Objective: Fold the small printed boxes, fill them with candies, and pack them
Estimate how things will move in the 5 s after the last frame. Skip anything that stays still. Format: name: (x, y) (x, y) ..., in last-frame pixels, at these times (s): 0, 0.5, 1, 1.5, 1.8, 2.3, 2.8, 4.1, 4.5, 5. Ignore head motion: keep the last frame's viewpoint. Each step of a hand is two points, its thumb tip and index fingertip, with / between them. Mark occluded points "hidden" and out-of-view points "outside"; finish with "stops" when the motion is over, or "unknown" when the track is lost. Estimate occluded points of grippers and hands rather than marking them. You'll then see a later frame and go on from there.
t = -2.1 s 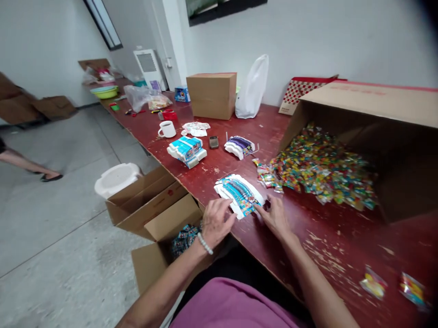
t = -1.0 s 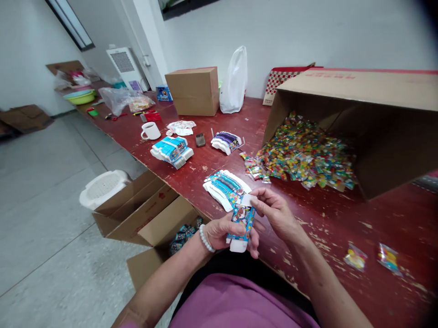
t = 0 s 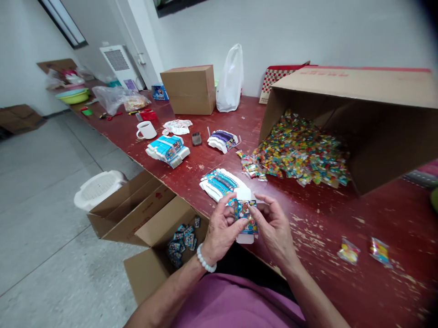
small blue printed box: (246, 217) (244, 231) (241, 229) (242, 230) (241, 231) (241, 231) (239, 231) (227, 229) (237, 226) (237, 219)
left hand: (249, 221)/(235, 196) (248, 216)/(241, 206) (237, 205)/(257, 218) (237, 206)/(258, 220) (239, 204)/(259, 211) (237, 206)/(256, 212) (241, 207)/(258, 216) (234, 226)/(228, 210) (240, 223)/(230, 211) (243, 223)/(244, 213)
right hand: (251, 208)/(255, 196) (252, 211)/(251, 204) (252, 212)/(257, 204) (252, 214)/(254, 210) (251, 217)/(250, 219) (247, 211)/(249, 214) (246, 215)/(246, 216) (257, 185)/(255, 181) (295, 198)/(292, 193) (269, 205)/(272, 204)

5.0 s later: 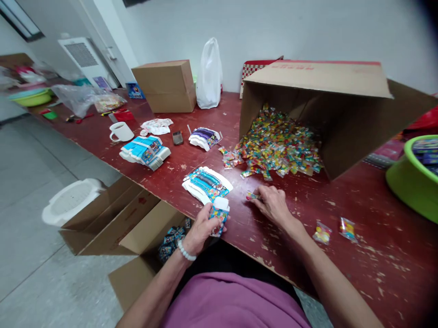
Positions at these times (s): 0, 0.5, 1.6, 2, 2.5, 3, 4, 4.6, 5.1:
small blue printed box: (218, 218) (226, 223) (227, 228) (221, 227) (222, 228) (222, 233) (216, 231) hidden hidden
clear packet of colorful candy: (252, 196) (241, 212) (231, 219) hidden hidden hidden hidden hidden hidden
left hand: (224, 220)/(225, 210) (235, 228)/(235, 219) (235, 223)/(237, 218) (219, 204)/(228, 209) (222, 207)/(230, 206) (222, 208)/(232, 205) (214, 206)/(222, 205) (167, 222)/(166, 217) (191, 205)/(190, 194)
right hand: (251, 199)/(254, 198) (240, 214)/(239, 215) (236, 216)/(233, 215) (236, 217)/(232, 216) (228, 215)/(229, 206) (230, 218)/(230, 225) (218, 240)/(212, 210) (220, 195)/(230, 186) (228, 186)/(232, 189)

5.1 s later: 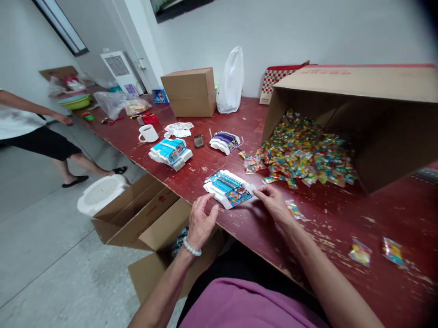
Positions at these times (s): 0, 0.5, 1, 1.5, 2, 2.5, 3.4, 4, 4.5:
small blue printed box: (239, 196) (245, 230) (246, 220) (252, 221) (253, 235) (248, 233) (250, 234) (243, 224) (248, 220)
clear packet of colorful candy: (294, 210) (294, 210) (294, 210) (294, 210) (294, 210) (294, 210) (294, 210) (291, 206) (265, 221)
left hand: (216, 206)/(215, 195) (249, 241)/(266, 241) (264, 229)/(261, 229) (255, 222)/(242, 203) (255, 221)/(246, 214) (242, 206)/(257, 214) (248, 208)/(259, 210) (253, 221)/(242, 207) (248, 216)/(237, 208)
right hand: (253, 190)/(256, 194) (255, 204)/(254, 203) (253, 215)/(253, 224) (256, 210)/(256, 204) (258, 212)/(257, 208) (257, 215)/(257, 223) (258, 222)/(252, 225) (291, 207)/(296, 210) (270, 217)/(268, 218)

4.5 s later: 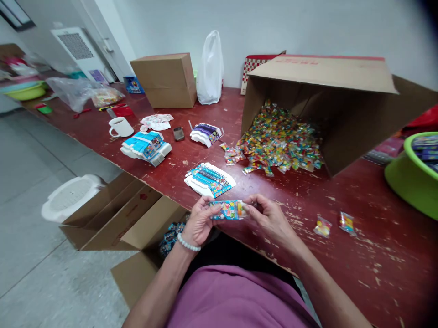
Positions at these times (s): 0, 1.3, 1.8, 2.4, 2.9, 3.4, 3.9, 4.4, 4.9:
small blue printed box: (224, 210) (230, 222) (229, 224) (228, 223) (217, 223) (178, 226) hidden hidden hidden
small blue printed box: hidden hidden hidden (218, 188) (218, 188) (218, 188) (220, 188) (220, 227) (220, 218)
left hand: (224, 207)/(214, 201) (229, 202)/(239, 206) (231, 204)/(237, 204) (224, 198)/(241, 202) (220, 202)/(224, 205) (175, 208)/(181, 206) (190, 202)/(188, 192) (227, 234)/(238, 234) (233, 219)/(235, 216)
right hand: (245, 206)/(244, 207) (246, 208)/(246, 202) (236, 209)/(236, 201) (230, 210)/(232, 213) (218, 241)/(217, 207) (209, 206)/(215, 180) (226, 182)/(232, 183) (224, 200)/(222, 197) (225, 208)/(224, 210)

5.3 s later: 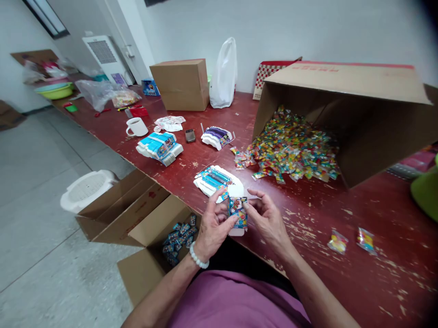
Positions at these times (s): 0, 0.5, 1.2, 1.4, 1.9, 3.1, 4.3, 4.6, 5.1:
small blue printed box: (237, 213) (236, 227) (235, 229) (236, 227) (237, 227) (230, 220) (242, 229) (241, 227) (234, 228)
left hand: (239, 217)/(226, 193) (238, 210)/(236, 209) (231, 200)/(247, 206) (231, 201)/(249, 205) (235, 202)/(252, 214) (236, 219)/(229, 204) (242, 243)/(250, 226) (245, 226)/(250, 218) (234, 207)/(238, 208)
right hand: (245, 203)/(246, 194) (243, 206)/(242, 200) (240, 213)/(241, 215) (242, 211)/(245, 215) (243, 212)/(241, 214) (279, 181)/(279, 179) (261, 214)/(256, 219) (254, 206)/(251, 204) (249, 217)/(245, 218)

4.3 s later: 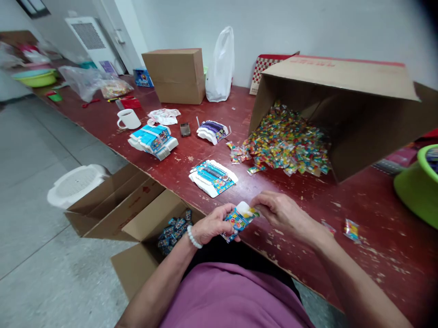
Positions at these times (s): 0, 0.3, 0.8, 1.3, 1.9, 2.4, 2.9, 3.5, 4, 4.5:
small blue printed box: (236, 221) (235, 219) (229, 220) (230, 223) (232, 223) (231, 224) (230, 224) (215, 218) hidden hidden
small blue printed box: hidden hidden hidden hidden hidden hidden (222, 185) (222, 185) (222, 185) (225, 195)
left hand: (237, 234)/(245, 219) (239, 219)/(245, 211) (229, 200)/(233, 201) (233, 204)/(237, 202) (233, 200)/(241, 199) (232, 201)/(243, 200) (233, 202)/(242, 201) (217, 199)/(221, 198) (163, 205)/(165, 204) (197, 191)/(201, 187)
right hand: (256, 206)/(250, 211) (249, 199)/(246, 197) (243, 209)/(240, 210) (239, 210)/(238, 215) (241, 211)/(240, 216) (238, 209)/(238, 213) (236, 207)/(237, 210) (218, 230)/(216, 203) (225, 182)/(235, 174) (235, 183)/(238, 182)

